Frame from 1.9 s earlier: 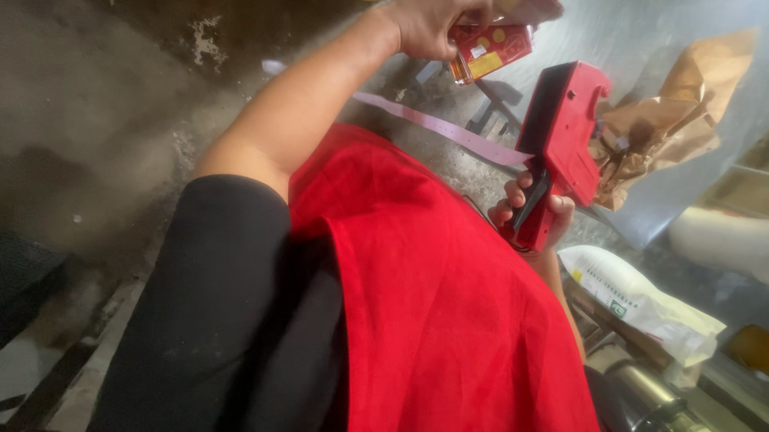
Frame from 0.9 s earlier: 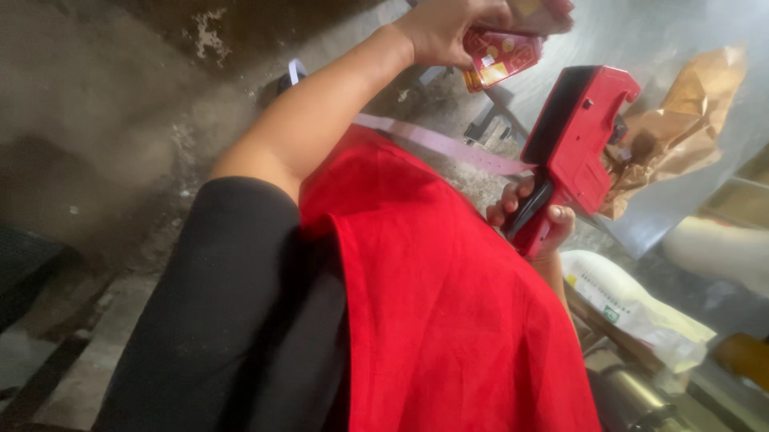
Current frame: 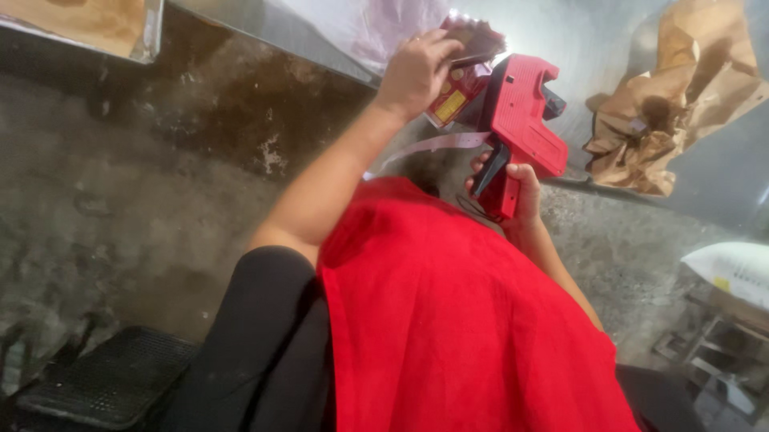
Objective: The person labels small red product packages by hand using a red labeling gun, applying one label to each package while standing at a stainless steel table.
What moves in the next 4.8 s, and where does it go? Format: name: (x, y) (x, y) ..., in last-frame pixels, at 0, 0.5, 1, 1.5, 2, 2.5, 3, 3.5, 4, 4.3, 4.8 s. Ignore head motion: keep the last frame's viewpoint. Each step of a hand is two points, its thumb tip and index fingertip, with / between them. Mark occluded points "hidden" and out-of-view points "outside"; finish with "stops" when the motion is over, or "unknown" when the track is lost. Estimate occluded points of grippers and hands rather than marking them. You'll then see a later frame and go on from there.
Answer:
red labeling gun: (519, 122) (503, 111) (517, 144) (513, 148) (516, 129) (559, 162) (549, 181) (502, 156) (521, 159) (549, 156) (563, 169)
stack of red product packages: (463, 70) (482, 41) (485, 57) (477, 51) (524, 68) stops
white label backing strip: (439, 142) (437, 133) (437, 143) (435, 153) (402, 136) (440, 163) (545, 185) (496, 162) (560, 197) (556, 244) (570, 202)
left hand: (445, 59)/(457, 47) (444, 65)/(458, 46) (456, 69)/(495, 31) (486, 76)/(511, 30) (498, 153)/(511, 120) (560, 220)/(560, 116) (522, 232)/(544, 145) (521, 88)/(525, 83) (523, 137)/(545, 55) (535, 178)/(579, 51) (542, 195)/(616, 80)
right hand: (513, 168)/(487, 155) (491, 161)/(464, 150) (497, 185)/(475, 170) (489, 193)/(466, 178) (488, 193)/(454, 188) (565, 193)/(595, 159) (556, 205)/(586, 172) (501, 194)/(539, 157) (565, 200)/(584, 202) (627, 268)/(641, 275) (610, 130)/(621, 123)

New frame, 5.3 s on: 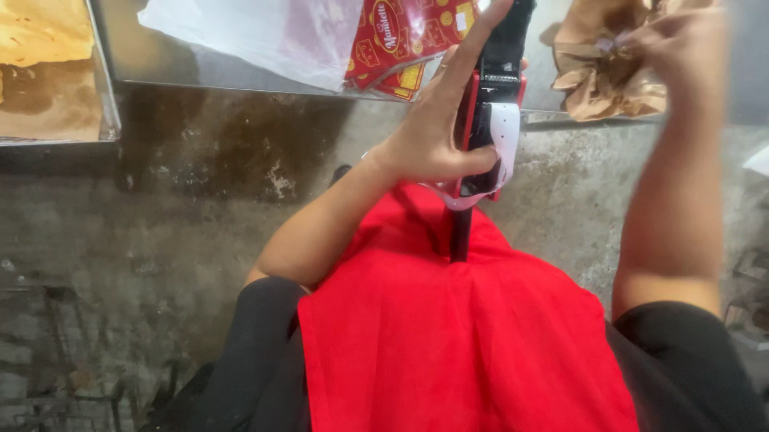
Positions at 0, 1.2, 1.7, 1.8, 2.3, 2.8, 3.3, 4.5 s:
red labeling gun: (487, 126) (488, 124) (483, 130) (481, 126) (497, 138) (505, 130) (499, 127) (514, 122)
white label backing strip: (503, 150) (560, 85) (492, 143) (480, 153) (496, 158) (500, 157) (495, 148) (517, 129)
left hand: (492, 152)/(487, 14) (504, 144)/(505, 27) (495, 128)/(513, 38) (502, 131)/(508, 34) (495, 157)/(518, 43) (468, 205)/(449, 129) (481, 179)/(464, 134) (505, 161)/(480, 89)
right hand: (634, 40)/(644, 36) (602, 36)/(599, 28) (479, 200)/(468, 188) (496, 196)/(484, 183) (528, 98)/(531, 14) (527, 93)/(518, 57) (511, 88)/(502, 61) (581, 74)/(537, 43)

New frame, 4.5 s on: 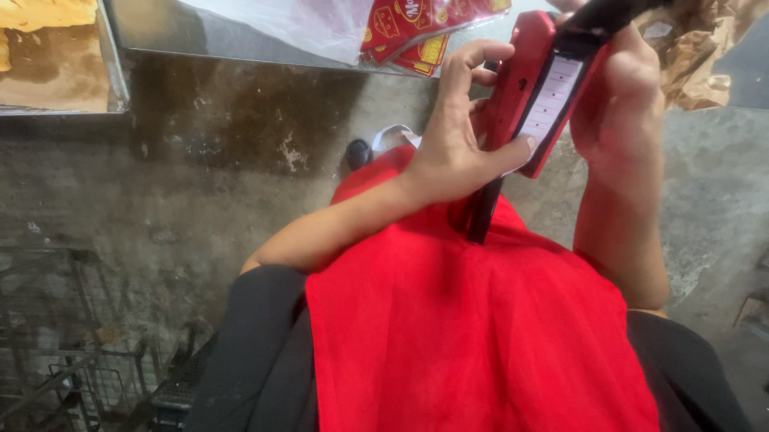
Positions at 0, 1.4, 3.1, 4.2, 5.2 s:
red labeling gun: (541, 102) (550, 87) (681, 73) outside outside
stack of red product packages: (421, 26) (421, 26) hidden outside outside
white label backing strip: (543, 110) (498, 193) (504, 115) (491, 71) (497, 86)
left hand: (526, 145)/(506, 64) (502, 222)/(507, 168) unknown
right hand: (623, 49)/(574, 11) (577, 44)/(581, 15) (575, 129)/(582, 96) outside outside

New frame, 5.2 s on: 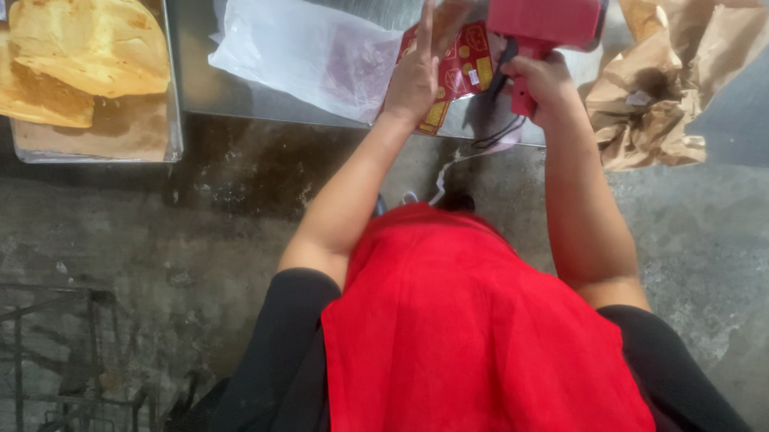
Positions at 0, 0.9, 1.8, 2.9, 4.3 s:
red labeling gun: (541, 26) (552, 90) (554, 115) (529, 113) (547, 107)
stack of red product packages: (454, 62) (440, 71) (444, 84) (419, 88) (435, 81)
white label backing strip: (487, 149) (463, 165) (457, 170) (447, 167) (456, 159)
left hand: (433, 61)/(424, 10) (414, 89)/(434, 61) (452, 116)/(450, 112) (388, 90)/(400, 70) (424, 112)/(422, 100)
right hand: (508, 64)/(506, 55) (511, 150)/(511, 131) (516, 168)/(510, 154) (542, 169)/(514, 176) (542, 170)/(525, 154)

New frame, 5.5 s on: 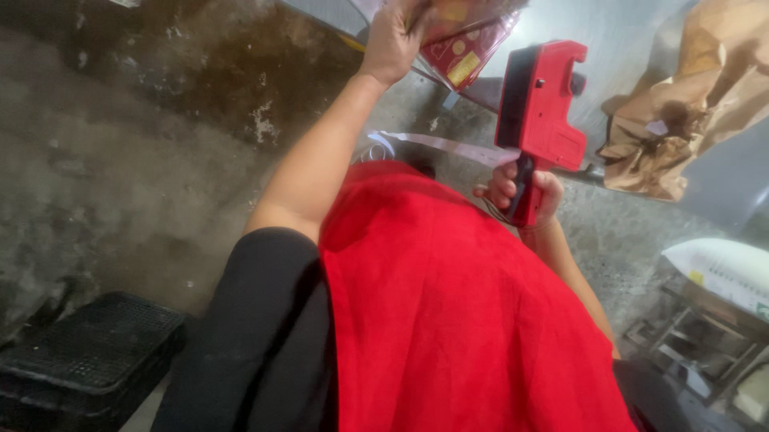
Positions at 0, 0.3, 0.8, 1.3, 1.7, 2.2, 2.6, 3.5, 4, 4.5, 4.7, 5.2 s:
red labeling gun: (541, 114) (550, 102) (521, 104) (557, 99) (540, 107) (500, 85) (561, 93) (530, 89) (557, 88) (553, 103) (548, 104) (529, 94)
white label backing strip: (451, 145) (436, 133) (408, 130) (444, 129) (429, 135) (411, 124) (433, 137) (426, 141) (439, 139) (440, 158) (433, 162) (419, 139)
left hand: (435, 11)/(438, 2) (424, 9)/(440, 11) (435, 55)/(446, 48) (439, 58)/(441, 48) (446, 55)/(453, 35) (436, 32)/(445, 35) (449, 77)/(444, 60) (441, 19)/(434, 18) (447, 78)/(446, 57) (427, 64)/(448, 43) (438, 43)/(452, 22) (442, 49)/(447, 47)
right hand: (542, 176)/(519, 181) (546, 163)/(518, 156) (533, 162)/(536, 138) (549, 164)/(525, 161) (549, 164)/(510, 158) (518, 131)/(533, 80) (542, 155)/(547, 136) (517, 146)/(514, 131) (557, 150)/(561, 128) (551, 162)/(527, 154) (550, 158)/(525, 150) (558, 150)/(563, 113)

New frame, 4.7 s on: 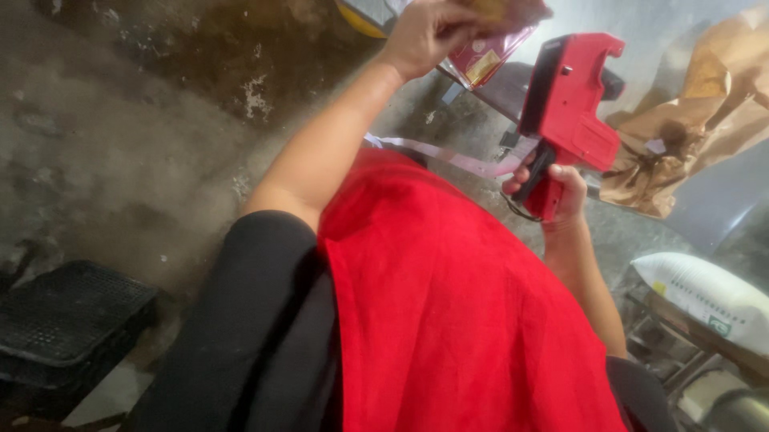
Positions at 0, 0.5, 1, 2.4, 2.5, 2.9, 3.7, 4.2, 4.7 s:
red labeling gun: (570, 110) (549, 98) (603, 114) (619, 66) stops
stack of red product packages: (490, 38) (502, 25) (495, 32) stops
white label backing strip: (457, 158) (441, 133) (468, 123) (497, 120) stops
left hand: (462, 35)/(480, 15) (466, 42)/(471, 41) (466, 52)/(469, 37) (463, 57)/(474, 35) (463, 57)/(474, 36) (464, 57)/(473, 36) (465, 54)/(471, 37) (461, 52)/(469, 35) (470, 70)/(479, 31)
right hand: (561, 165)/(537, 155) (568, 158)/(576, 121) (561, 169)/(542, 151) (497, 54)/(502, 61) (496, 54)/(500, 62) (494, 60)/(505, 43) (485, 60)/(491, 48) (490, 59)/(495, 55) (496, 56)/(501, 48)

